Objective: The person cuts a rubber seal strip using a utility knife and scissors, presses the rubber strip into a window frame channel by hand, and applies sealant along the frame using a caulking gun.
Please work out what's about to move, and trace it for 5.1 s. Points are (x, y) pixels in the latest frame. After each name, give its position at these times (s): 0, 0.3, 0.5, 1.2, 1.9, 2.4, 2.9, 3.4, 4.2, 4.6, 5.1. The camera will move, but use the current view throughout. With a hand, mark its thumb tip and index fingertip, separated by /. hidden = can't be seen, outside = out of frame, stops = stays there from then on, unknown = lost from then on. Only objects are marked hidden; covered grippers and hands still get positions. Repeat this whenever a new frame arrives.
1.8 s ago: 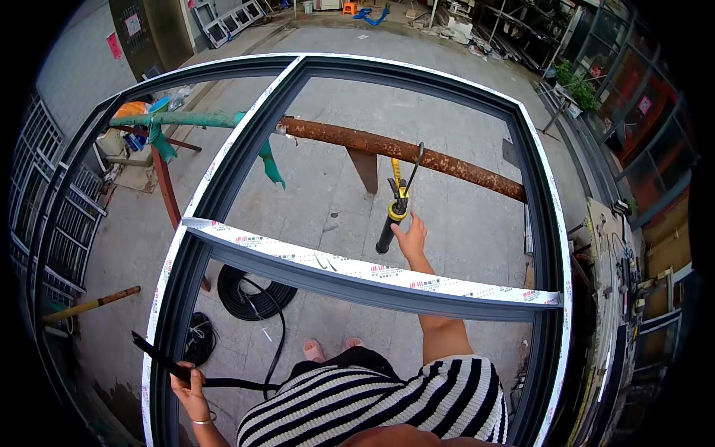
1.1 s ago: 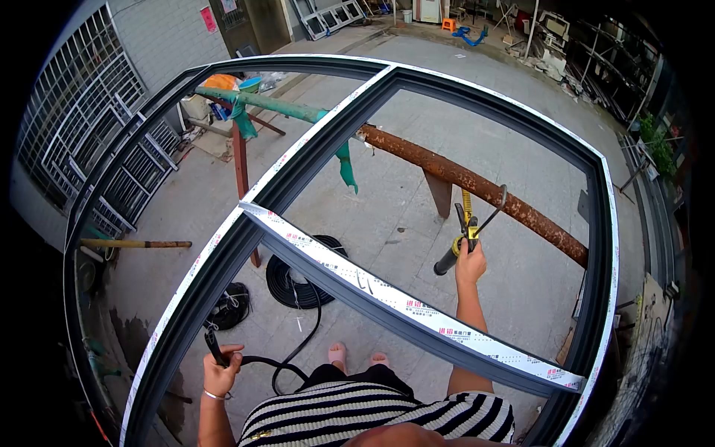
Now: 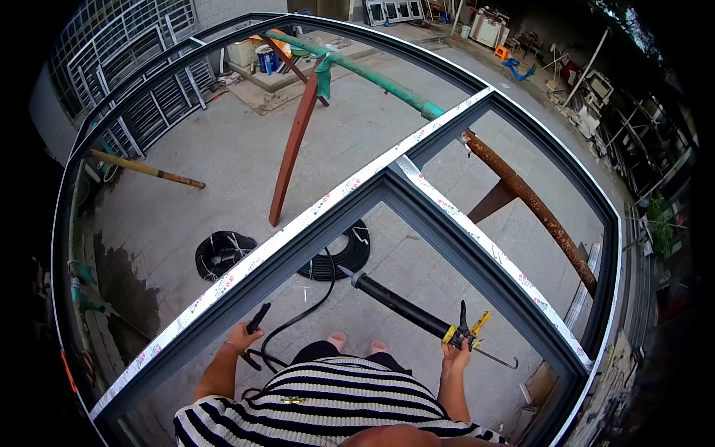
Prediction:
black and yellow caulking gun: (416, 314) (422, 333) (425, 340) (437, 339) (424, 344) (410, 335) (408, 325) (406, 327) (396, 327) stops
black rubber seal strip: (248, 351) (284, 325) (343, 323) (392, 357) (399, 364) (387, 348) (386, 341) (386, 351) (376, 362) (366, 250) (366, 248)
left hand: (261, 333)/(257, 331) (284, 323)/(283, 324) (342, 332)/(348, 323) (441, 346)/(446, 322) (426, 309)/(428, 313) (401, 277)/(413, 284) (398, 263)/(411, 271) (390, 260)/(414, 268) (376, 257)/(410, 269) stops
right hand: (467, 338)/(461, 335) (472, 368)/(465, 362) (463, 373)/(458, 368) (444, 381)/(432, 375) (402, 417)/(408, 413) (394, 420)/(400, 414) (394, 410)/(400, 404) (389, 414)/(402, 399) (388, 410)/(395, 405) stops

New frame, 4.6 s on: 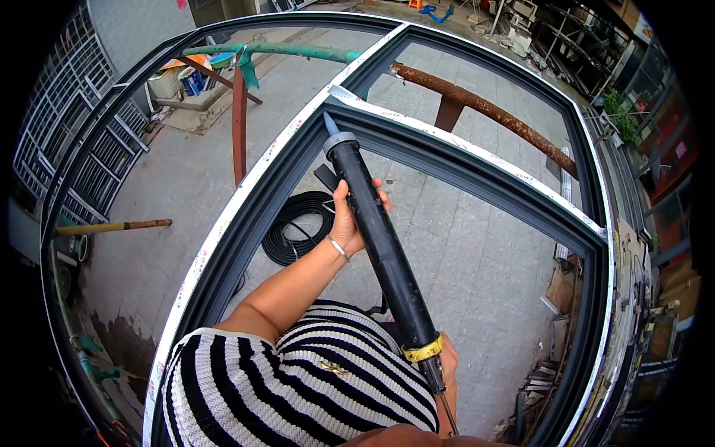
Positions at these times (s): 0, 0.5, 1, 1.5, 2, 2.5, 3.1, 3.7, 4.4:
black and yellow caulking gun: (387, 250) (388, 250) (391, 253) (394, 247) (394, 250) (421, 235) (416, 235) (416, 236) (403, 254)
black rubber seal strip: (327, 178) (327, 177) (329, 180) (329, 176) (329, 179) (380, 251) (374, 257) (372, 258) (381, 269)
left hand: (336, 179)/(377, 185) (337, 179)/(378, 186) (338, 179)/(378, 187) (339, 174)/(380, 182) (339, 176)/(379, 183) (371, 167)/(388, 185) (399, 182)/(390, 195) (391, 180)/(389, 198) (339, 172)/(380, 182)
right hand: (425, 347)/(427, 339) (424, 347)/(429, 339) (429, 351)/(433, 342) (434, 347)/(438, 339) (437, 353)/(441, 342) (459, 357)/(454, 340) (475, 340)/(456, 341) (470, 347)/(448, 344) (482, 365)/(489, 345)

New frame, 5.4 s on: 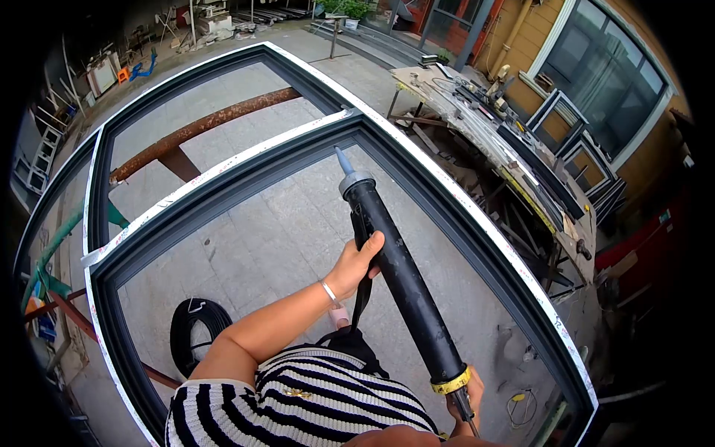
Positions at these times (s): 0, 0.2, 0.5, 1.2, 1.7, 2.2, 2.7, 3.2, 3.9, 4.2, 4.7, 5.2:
black and yellow caulking gun: (407, 286) (415, 259) (410, 242) (398, 242) (397, 243) (404, 242) (430, 215) (429, 211) (408, 229) (395, 249) stops
black rubber seal strip: (363, 293) (376, 269) (374, 251) (365, 249) (365, 248) (368, 246) (377, 232) (377, 230) (380, 246) (372, 256) (371, 262) (373, 261)
left hand: (379, 231)/(385, 252) (396, 202)/(400, 225) (395, 187)/(397, 210) (390, 185)/(388, 203) (389, 184)/(387, 203) (391, 178)/(391, 202) (395, 151)/(400, 181) (389, 148)/(397, 176) (375, 164)/(394, 187) (368, 179)/(384, 203) stops
right hand: (449, 381)/(451, 371) (437, 361)/(444, 350) (425, 340)/(433, 330) (398, 341)/(403, 336) (403, 343)/(404, 337) (414, 347)/(415, 343) (467, 333)/(470, 333) (476, 332)/(480, 326) (471, 338)/(475, 317) (452, 340)/(452, 327) stops

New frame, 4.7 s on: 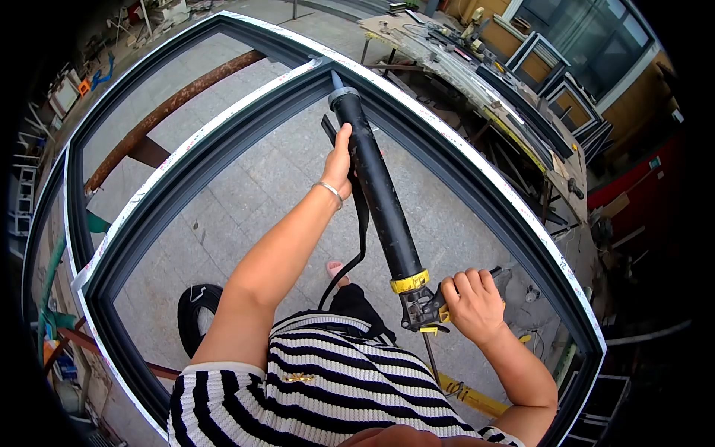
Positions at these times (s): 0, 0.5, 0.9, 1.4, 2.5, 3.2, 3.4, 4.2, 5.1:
black and yellow caulking gun: (383, 199) (385, 197) (386, 198) (384, 199) (397, 182) (424, 242) (381, 235) (266, 235) (230, 269)
black rubber seal strip: (362, 215) (364, 214) (366, 215) (359, 212) (358, 193) (363, 253) (332, 262) (232, 251) (187, 298)
left hand: (346, 123)/(368, 144) (347, 126)/(368, 144) (350, 125)/(370, 146) (354, 126)/(362, 152) (349, 98)/(364, 123) (351, 185)/(371, 208) (309, 200)/(331, 219) (249, 237)/(242, 229) (180, 280)/(195, 285)
right hand: (454, 293)/(453, 285) (456, 289)/(455, 279) (458, 285)/(454, 274) (452, 288)/(449, 275) (476, 373)/(481, 293) (502, 338)/(517, 327) (457, 308)/(465, 295) (285, 226)/(285, 222) (237, 257)/(237, 255)

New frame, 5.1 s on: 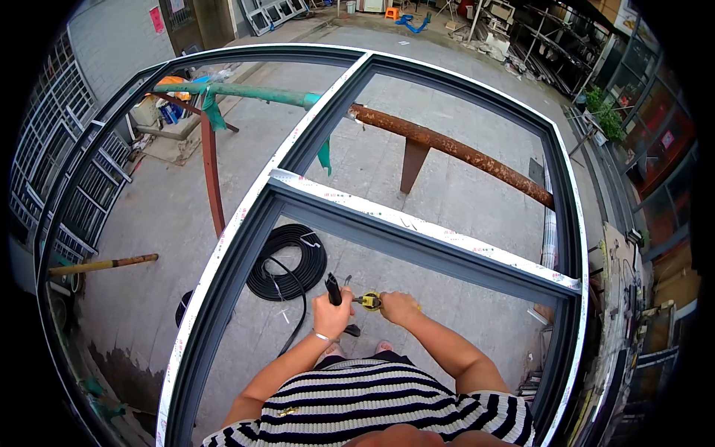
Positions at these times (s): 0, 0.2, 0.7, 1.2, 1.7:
black and yellow caulking gun: (370, 303) (378, 293) (350, 218) (341, 194) (369, 183)
black rubber seal strip: (336, 299) (326, 300) (301, 335) (298, 330) (291, 322)
left hand: (350, 288)/(351, 301) (341, 291)/(343, 297) (311, 324)/(316, 334) (310, 318)/(315, 329) (303, 311)/(307, 323)
right hand: (385, 306)/(385, 303) (391, 291)/(392, 287) (364, 216)/(362, 215) (353, 182)/(352, 184) (379, 175)/(387, 173)

